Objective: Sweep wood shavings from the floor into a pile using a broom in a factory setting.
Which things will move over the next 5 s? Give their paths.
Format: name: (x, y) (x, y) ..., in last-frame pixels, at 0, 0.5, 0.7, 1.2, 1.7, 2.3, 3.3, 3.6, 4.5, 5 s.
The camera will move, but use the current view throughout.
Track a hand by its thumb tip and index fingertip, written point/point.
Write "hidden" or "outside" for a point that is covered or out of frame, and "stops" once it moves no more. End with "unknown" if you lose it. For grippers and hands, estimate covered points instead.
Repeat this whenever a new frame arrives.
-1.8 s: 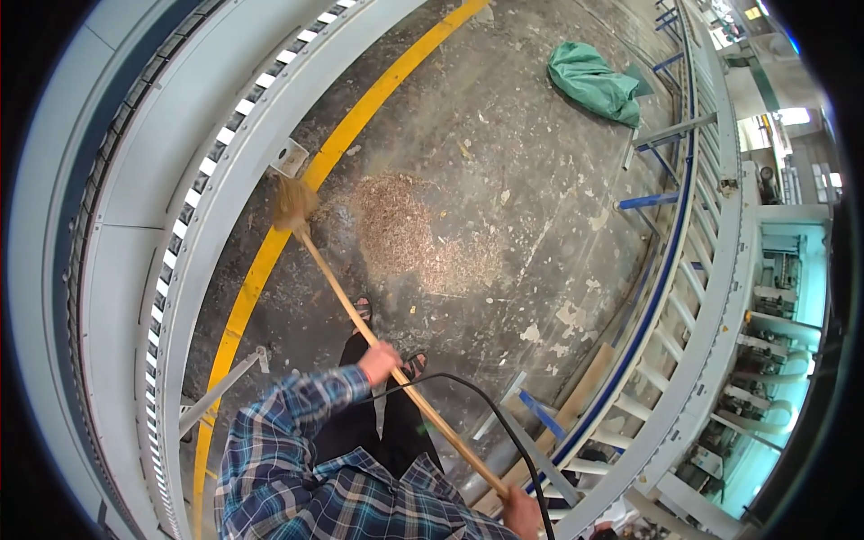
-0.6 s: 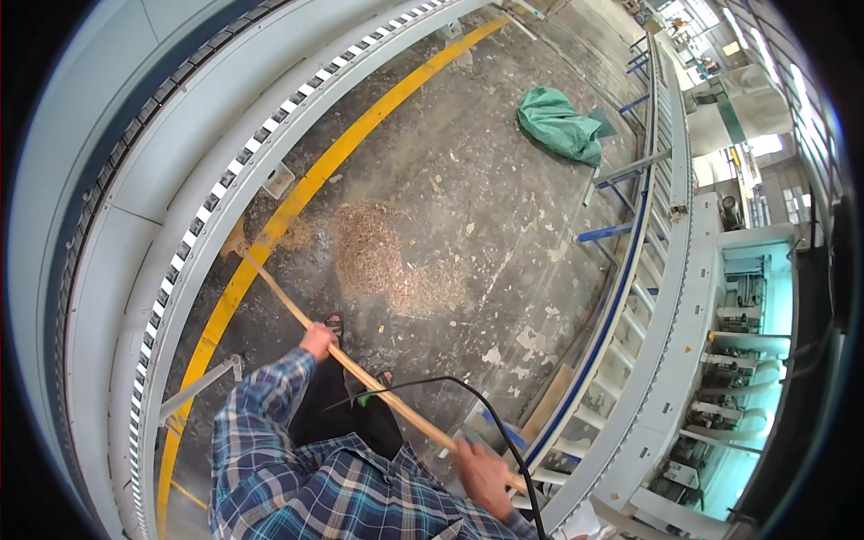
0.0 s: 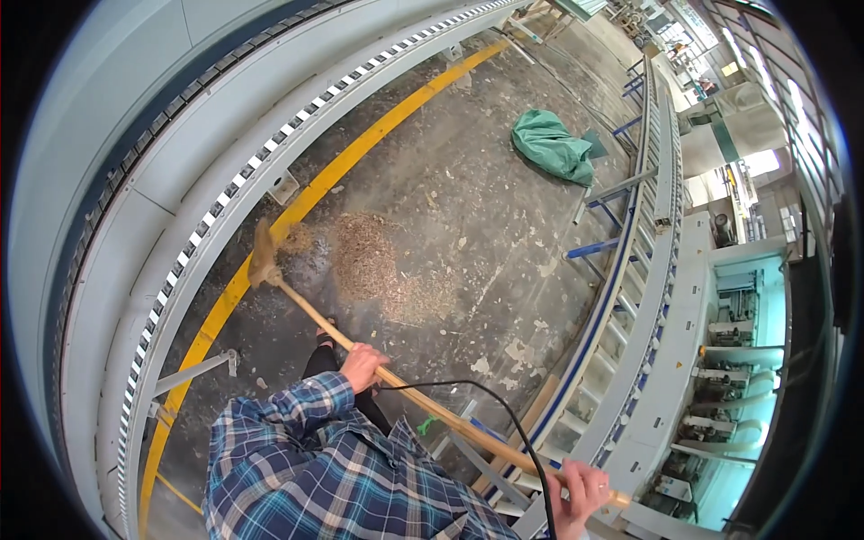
straw broom with bamboo handle: (351, 347) (353, 342) (372, 352) (348, 351) (352, 322) (345, 297) (334, 292) (354, 313) (346, 253) (345, 265)
left hand: (375, 372)/(385, 363) (331, 343)/(337, 337) (319, 326)/(321, 320) (344, 348)/(351, 343) (357, 337)/(373, 328) (339, 318)/(350, 317) (316, 295)/(325, 296) (339, 321)/(350, 321) (338, 264)/(349, 260) (344, 277)/(353, 273)
right hand: (551, 479)/(559, 470) (576, 418)/(613, 359) (522, 388)/(512, 362) (508, 447)/(496, 446) (641, 454)/(636, 439) (565, 447)/(549, 441) (493, 394)/(486, 392) (540, 436)/(530, 426) (541, 358)/(528, 342) (532, 354)/(518, 342)

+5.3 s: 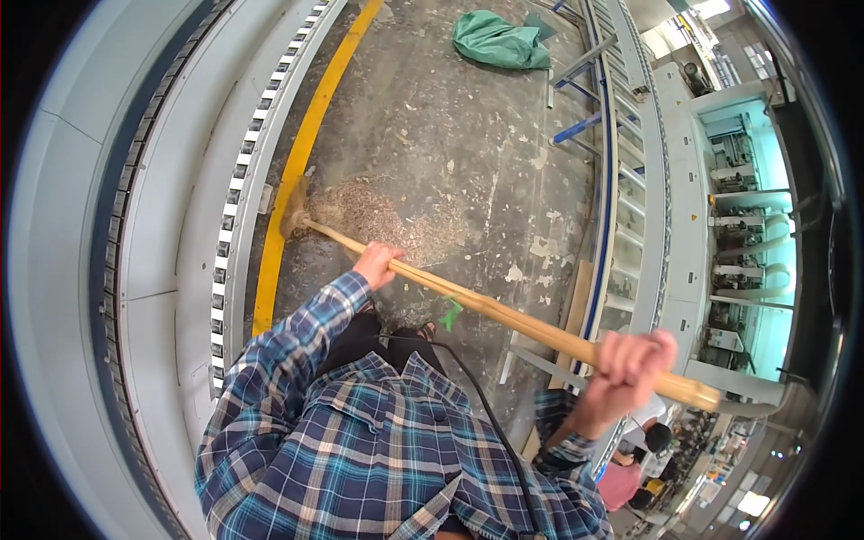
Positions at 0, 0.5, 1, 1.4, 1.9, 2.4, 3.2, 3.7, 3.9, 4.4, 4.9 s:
straw broom with bamboo handle: (391, 263) (374, 248) (360, 234) (383, 239) (415, 268) (416, 235) (480, 284) (532, 240) (555, 264) (550, 245) (626, 215)
left hand: (387, 267)/(398, 255) (371, 251)/(382, 245) (365, 241)/(373, 235) (390, 250)/(398, 240) (421, 282)/(430, 272) (390, 236)/(395, 231) (444, 282)/(444, 276) (513, 224)/(514, 221) (538, 254)/(542, 243) (514, 237)/(516, 233) (590, 210)/(591, 202)
right hand: (663, 347)/(653, 330) (602, 267)/(587, 261) (612, 256)/(597, 240) (671, 333)/(657, 311) (692, 376)/(694, 347) (577, 286)/(566, 280) (649, 249)/(641, 243) (732, 268)/(726, 249) (775, 283)/(772, 258) (709, 212)/(702, 205) (779, 197)/(774, 182)

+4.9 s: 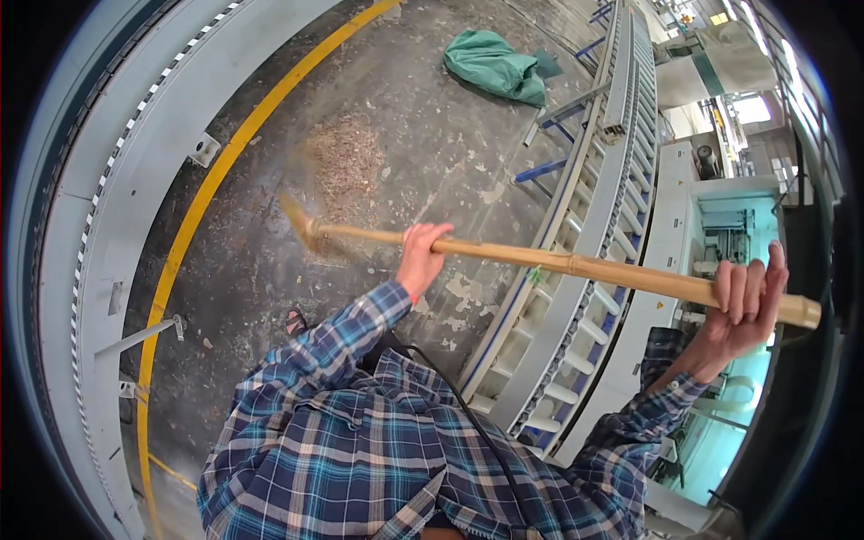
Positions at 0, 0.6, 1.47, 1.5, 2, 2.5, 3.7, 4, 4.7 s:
straw broom with bamboo handle: (435, 244) (474, 223) (539, 322) (539, 334) (496, 335) (543, 233) (489, 103) (422, 113) (387, 49)
left hand: (443, 240)/(446, 229) (448, 211)/(450, 204) (514, 332)/(522, 333) (516, 346)/(524, 347) (458, 334)/(470, 337) (528, 247)/(534, 242) (462, 136)/(465, 127) (402, 146)/(400, 144) (352, 96)/(352, 95)
right hand: (777, 272)/(770, 235) (721, 280)/(698, 268) (730, 496)/(739, 462) (722, 518)/(736, 484) (653, 504)/(645, 488) (751, 461)/(776, 418) (696, 102)/(688, 93) (584, 82)/(579, 81) (513, 7)/(503, 5)

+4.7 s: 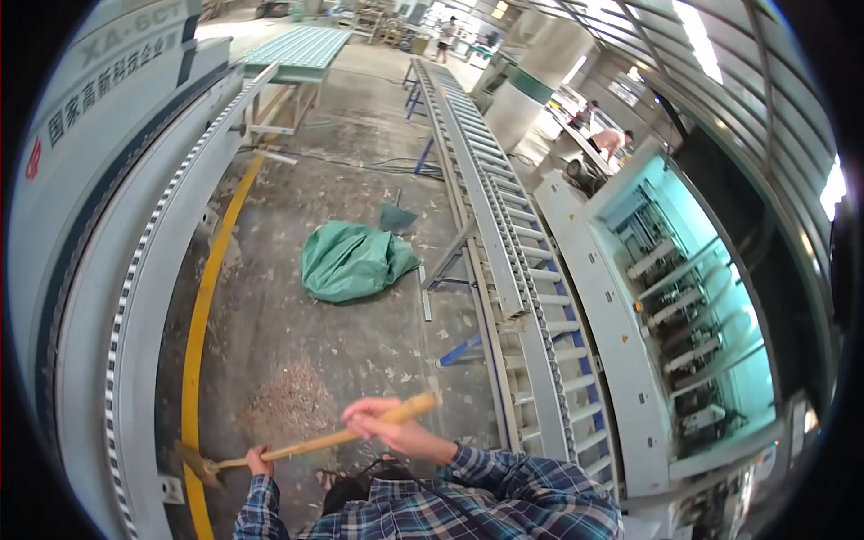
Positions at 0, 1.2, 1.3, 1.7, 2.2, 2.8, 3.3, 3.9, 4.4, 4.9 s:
straw broom with bamboo handle: (281, 452) (379, 405) (379, 389) (418, 333) (465, 319) (457, 295) (457, 212) (391, 242) (375, 183) (380, 202)
left hand: (276, 453)/(274, 451) (367, 429)/(364, 430) (371, 398)/(369, 400) (411, 335)/(406, 332) (445, 333)/(443, 327) (428, 323)/(426, 317) (413, 251)/(417, 244) (384, 259)/(388, 262) (385, 205)/(390, 201) (363, 229)/(361, 225)
right hand: (368, 426)/(356, 424) (423, 299)/(415, 303) (444, 266)/(437, 270) (538, 169)/(521, 165) (613, 192)/(596, 182) (572, 245)/(563, 239) (573, 183)/(562, 179) (419, 232)/(426, 237) (411, 196)/(413, 208) (393, 217)/(398, 221)

